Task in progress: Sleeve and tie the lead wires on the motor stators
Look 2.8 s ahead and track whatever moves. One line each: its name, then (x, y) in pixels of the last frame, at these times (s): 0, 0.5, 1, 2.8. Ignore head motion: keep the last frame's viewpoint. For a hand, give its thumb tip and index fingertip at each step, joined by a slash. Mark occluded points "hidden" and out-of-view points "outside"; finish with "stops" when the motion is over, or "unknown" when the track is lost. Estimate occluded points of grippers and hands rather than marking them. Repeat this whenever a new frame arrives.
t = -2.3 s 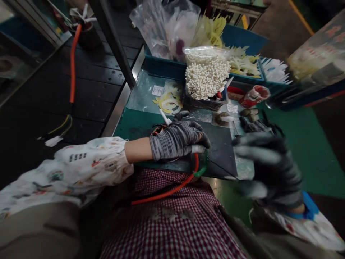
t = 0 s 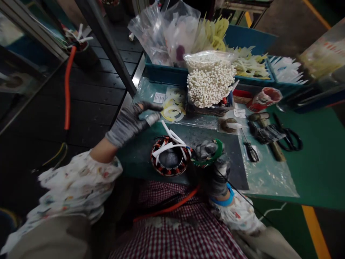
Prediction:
motor stator with orange cable: (170, 155) (170, 155) (170, 155) (175, 162)
left hand: (160, 114)/(160, 109) (172, 112)/(166, 109) (162, 100)/(157, 101) (168, 171)/(175, 141)
right hand: (219, 157)/(203, 151) (215, 162)/(205, 156) (211, 163)/(203, 153) (170, 178)/(163, 178)

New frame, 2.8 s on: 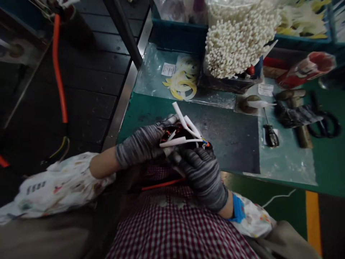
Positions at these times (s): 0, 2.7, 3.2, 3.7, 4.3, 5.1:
motor stator with orange cable: (182, 140) (190, 149) (196, 147) (205, 149) (207, 149) (202, 144)
green curved circuit board: hidden hidden hidden (195, 163) (198, 164) (206, 159)
left hand: (175, 148)/(183, 118) (187, 166)/(199, 135) (196, 170)/(188, 137) (201, 163)/(208, 133) (199, 162)/(215, 134) (194, 159)/(201, 125)

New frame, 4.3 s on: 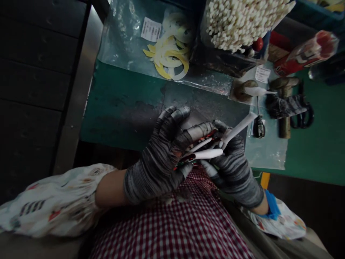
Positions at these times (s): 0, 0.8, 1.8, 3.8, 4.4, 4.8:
motor stator with orange cable: (198, 144) (195, 139) (197, 141) (195, 141) (188, 135) (156, 110)
green curved circuit board: (187, 162) (195, 157) hidden (194, 160) (184, 157) (152, 126)
small black screwdriver: (259, 124) (260, 122) (218, 167) (264, 121) (260, 120) (260, 120)
left hand: (188, 159)/(213, 129) (182, 155)/(196, 117) (191, 162)/(196, 124) (185, 154)/(197, 117) (183, 154)/(185, 115) (159, 121)/(157, 79)
right hand: (199, 161)/(196, 146) (253, 127)/(259, 112) (219, 178)/(209, 161) (250, 128)/(274, 104) (193, 151)/(198, 115) (170, 115)/(166, 88)

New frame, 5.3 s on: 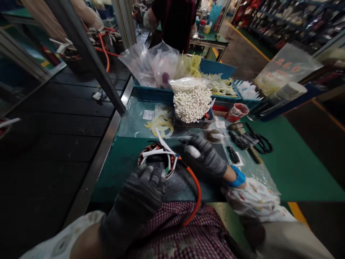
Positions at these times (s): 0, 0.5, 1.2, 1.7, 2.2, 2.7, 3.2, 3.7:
white zip tie: hidden (209, 126) (182, 180) (165, 158) (174, 176) (173, 170) (173, 168) (174, 166)
left hand: (157, 181)/(163, 174) (153, 180)/(161, 174) (168, 176)/(164, 176) (169, 177)/(167, 174) (168, 177)/(168, 176) (168, 179)/(169, 174) (167, 176)/(165, 175) unknown
right hand: (188, 143)/(180, 138) (195, 123)/(197, 123) (205, 179)/(209, 178) (164, 169)/(162, 163) (169, 170)/(167, 168) (167, 185)/(166, 182) (154, 159)/(152, 157) (161, 153)/(153, 145)

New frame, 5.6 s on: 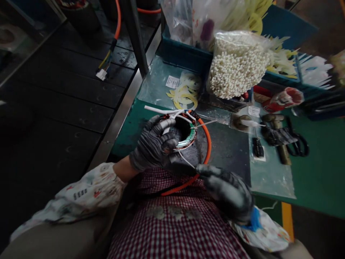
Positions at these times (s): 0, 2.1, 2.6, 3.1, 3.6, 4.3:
motor stator with orange cable: (179, 132) (171, 130) (174, 130) (176, 130) (179, 148) (188, 147)
green curved circuit board: (190, 135) (180, 140) (185, 137) (186, 136) (187, 160) (196, 158)
small white glue bottle: (250, 123) (250, 123) (249, 121) (230, 141) (196, 177) (213, 172)
white zip tie: (204, 124) (197, 124) (197, 123) (199, 125) (205, 175) (216, 162)
white zip tie: hidden (171, 147) (176, 147) (173, 145) (181, 187) (188, 185)

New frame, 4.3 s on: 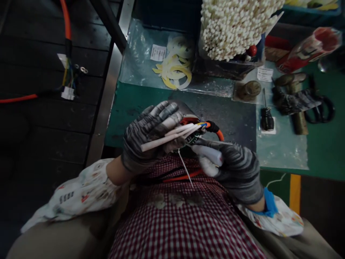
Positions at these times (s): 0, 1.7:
motor stator with orange cable: (182, 129) (190, 118)
green curved circuit board: (193, 140) (191, 130)
small white glue bottle: (208, 154) (261, 79)
white zip tie: (216, 142) (206, 142)
white zip tie: (185, 168) (171, 160)
left hand: (182, 139)/(186, 114) (199, 134)/(200, 91)
right hand: (198, 152)/(194, 144) (260, 88)/(281, 63)

